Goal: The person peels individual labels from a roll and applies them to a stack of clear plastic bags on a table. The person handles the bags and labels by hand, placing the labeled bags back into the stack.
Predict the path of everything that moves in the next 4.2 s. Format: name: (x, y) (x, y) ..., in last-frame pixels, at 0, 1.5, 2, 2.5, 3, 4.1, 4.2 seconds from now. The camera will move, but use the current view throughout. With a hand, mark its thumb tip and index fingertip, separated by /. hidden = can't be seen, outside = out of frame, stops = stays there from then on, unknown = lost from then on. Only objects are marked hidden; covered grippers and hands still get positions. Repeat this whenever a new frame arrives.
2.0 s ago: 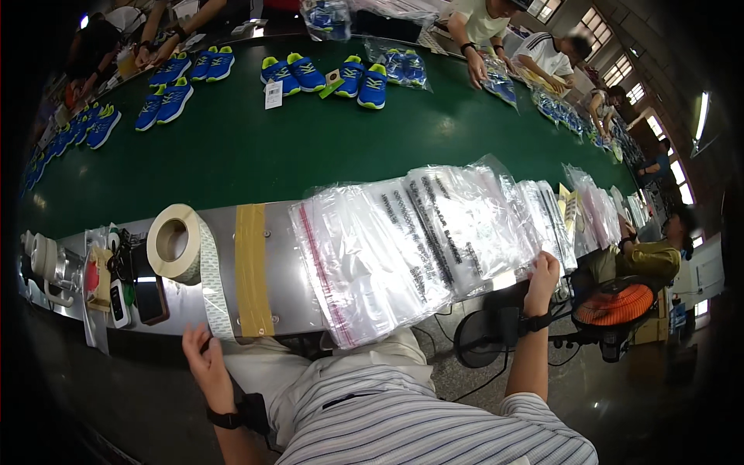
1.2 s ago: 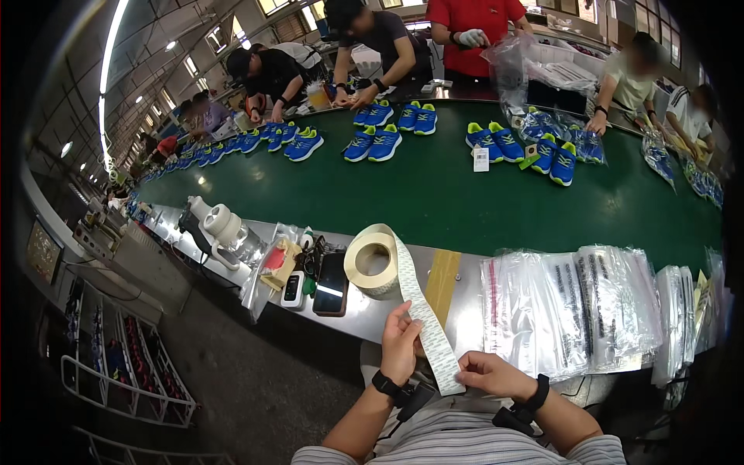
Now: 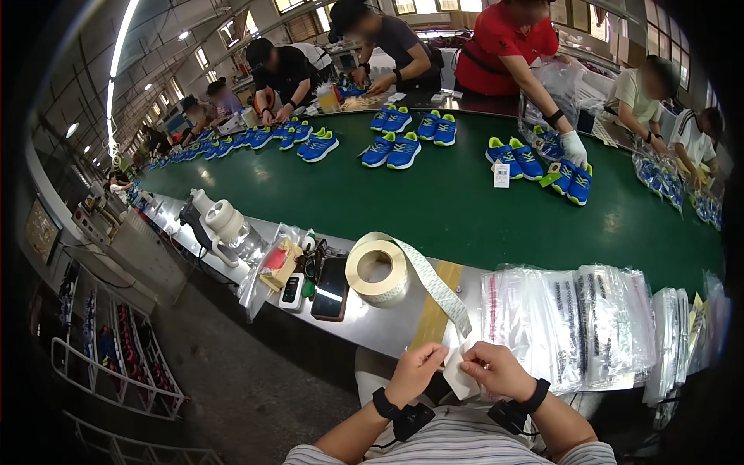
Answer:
clear plastic bag: (531, 325) (537, 330) (563, 326) (612, 324) stops
left hand: (444, 350)/(447, 354) (536, 322)/(542, 325) (450, 357)/(466, 352) (423, 378)/(426, 373) (428, 343)/(426, 333) (497, 391)/(498, 362) (495, 389)/(497, 362)
right hand: (463, 367)/(467, 365) (568, 332)/(561, 330) (614, 327)/(604, 327) (561, 357)/(561, 349) (461, 377)/(462, 377) (526, 340)/(532, 339) (531, 339)/(534, 340)

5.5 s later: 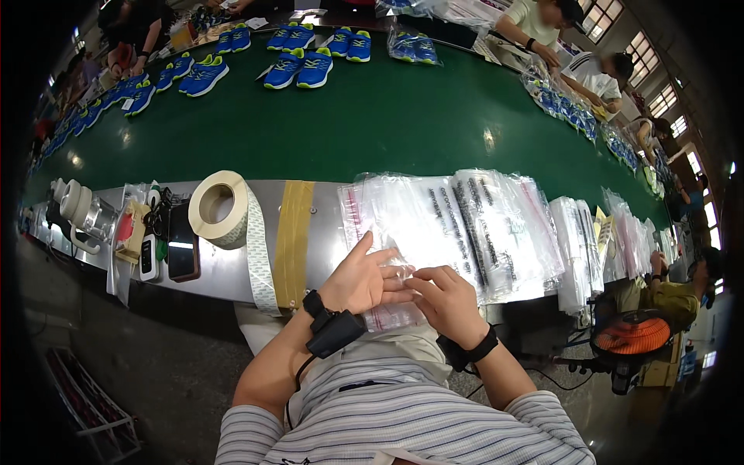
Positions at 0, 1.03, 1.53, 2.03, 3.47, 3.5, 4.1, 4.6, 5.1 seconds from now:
clear plastic bag: (407, 244) (509, 233) (509, 233) (509, 233) (509, 233) (509, 233) hidden hidden hidden
clear plastic bag: hidden (410, 242) (410, 242) (415, 243) (413, 244) (412, 246) (523, 233) (508, 234) (508, 234)
left hand: (369, 232)/(403, 251) (299, 316)/(307, 310) (318, 308)/(308, 290) (356, 300)/(350, 274) (409, 224)/(429, 243) (399, 225)/(421, 245) (286, 325)/(291, 316) (322, 308)/(331, 302) (327, 294)/(325, 286)
right hand: (417, 300)/(413, 276) (371, 346)/(351, 322) (336, 308)/(330, 301) (387, 283)/(404, 275) (427, 309)/(436, 259) (424, 310)/(432, 262) (562, 271)/(583, 263) (337, 298)/(333, 298) (330, 296)/(334, 291)

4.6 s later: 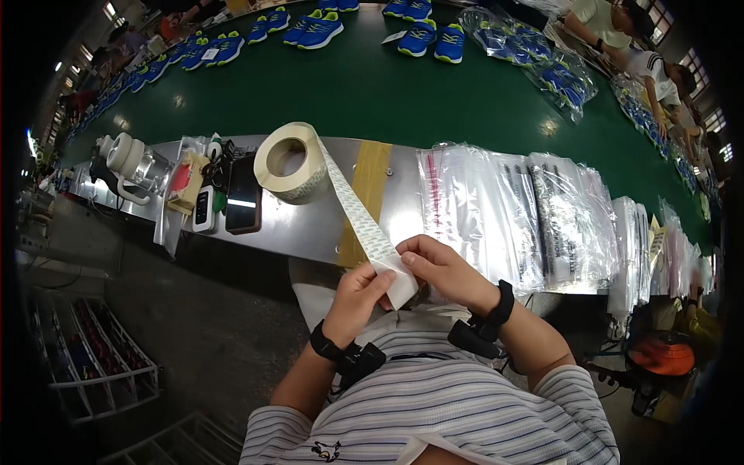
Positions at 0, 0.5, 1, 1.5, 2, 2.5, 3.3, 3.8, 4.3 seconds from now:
clear plastic bag: (479, 215) (479, 215) (479, 215) (483, 214) (475, 219) (478, 220) (485, 232) (578, 213) (572, 221)
left hand: (387, 273)/(397, 268) (394, 259)/(392, 250) (446, 292)/(443, 254) (448, 314)/(445, 258) (448, 301)/(440, 255) (476, 220)/(488, 225) (400, 214)/(433, 223) (323, 287)/(324, 274) (398, 263)/(404, 263)
right hand: (406, 264)/(401, 264) (397, 261)/(402, 257) (458, 244)/(480, 233) (467, 238)/(481, 231) (505, 231)/(506, 233) (525, 229)/(518, 235) (485, 301)/(490, 291) (609, 267)/(623, 269) (495, 274)/(489, 267)

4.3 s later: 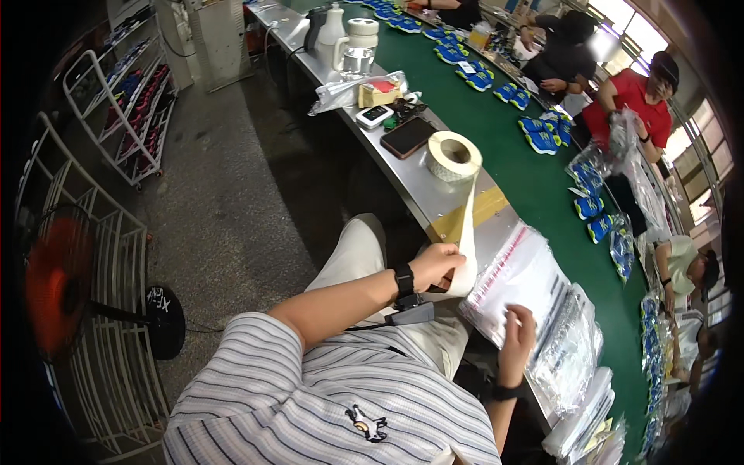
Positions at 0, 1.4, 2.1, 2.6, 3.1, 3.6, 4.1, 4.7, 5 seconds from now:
roll of labels: (453, 157) (469, 163) (462, 163) (458, 165) (458, 165) (458, 165) (458, 165) (451, 169) (463, 163)
clear plastic bag: (517, 285) (517, 285) (517, 285) (517, 285) (517, 283) (525, 282) (525, 277) (578, 318) (578, 318)
left hand: (462, 257)/(463, 262) (437, 185)/(434, 185) (455, 262)/(457, 256) (485, 277)/(500, 262) (475, 305)/(489, 284) (523, 286)/(523, 297) (514, 241)/(509, 271) (431, 268)/(431, 271) (467, 242)/(472, 246)
right hand: (512, 317)/(511, 310) (465, 325)/(464, 327) (452, 273)/(458, 274) (498, 285)/(505, 289) (519, 302)/(520, 304) (553, 315)/(548, 315) (511, 313)/(518, 306) (533, 320)/(537, 312) (467, 273)/(465, 271)

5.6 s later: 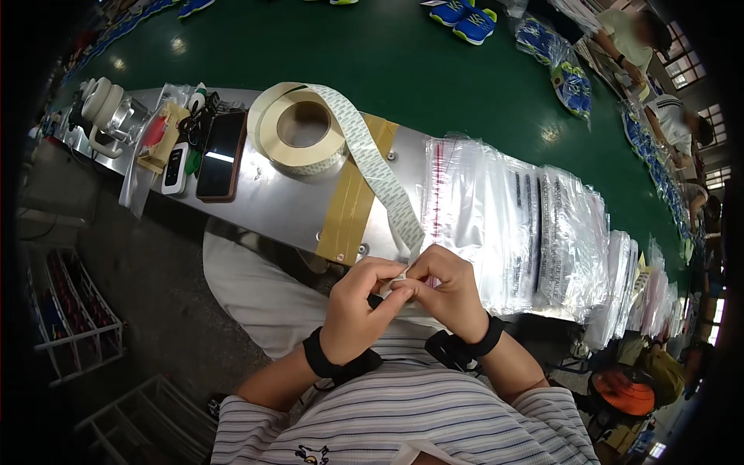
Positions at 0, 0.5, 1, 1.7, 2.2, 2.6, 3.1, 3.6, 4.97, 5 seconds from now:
clear plastic bag: (482, 223) (482, 223) (480, 224) (475, 216) (578, 246) (572, 242) stops
left hand: (404, 290)/(402, 274) (433, 296)/(431, 261) (457, 282)/(455, 258) (480, 208)/(492, 230) (248, 262)/(244, 246) (331, 281)/(332, 266) (307, 229)/(326, 223) (370, 290)/(371, 267) (372, 261)/(379, 254) (366, 256)/(374, 250)
right hand: (398, 282)/(414, 280) (448, 256)/(466, 253) (498, 244)/(497, 247) (471, 291)/(486, 248) (604, 294)/(614, 294) (464, 257)/(464, 246) (377, 300)/(375, 295) (384, 271)/(380, 268) (389, 268)/(399, 264) (392, 267)/(401, 264)

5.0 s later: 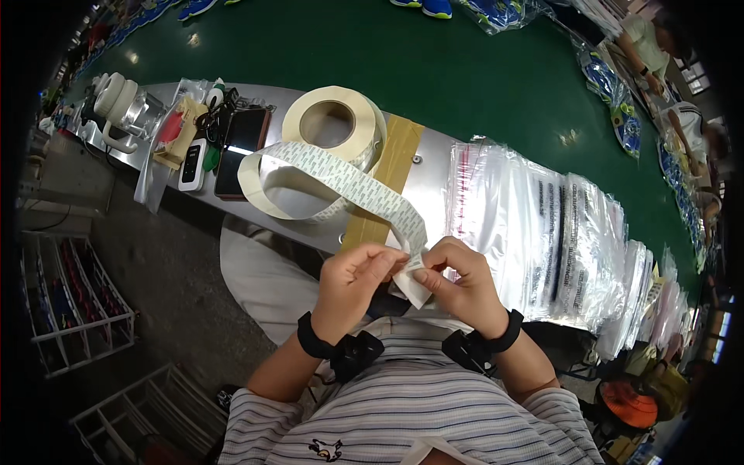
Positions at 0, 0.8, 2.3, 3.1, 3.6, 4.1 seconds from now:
small white label: hidden (386, 270) hidden hidden (515, 223) hidden
left hand: (390, 263)/(398, 256) (368, 256)/(394, 237) (463, 260)/(458, 216) (484, 267)/(483, 222) (509, 209)/(512, 237) (478, 197)/(514, 220)
right hand: (415, 275)/(424, 272) (429, 274)/(429, 264) (487, 252)/(502, 244) (515, 242)/(511, 248) (567, 246)/(558, 248) (505, 299)/(529, 259)

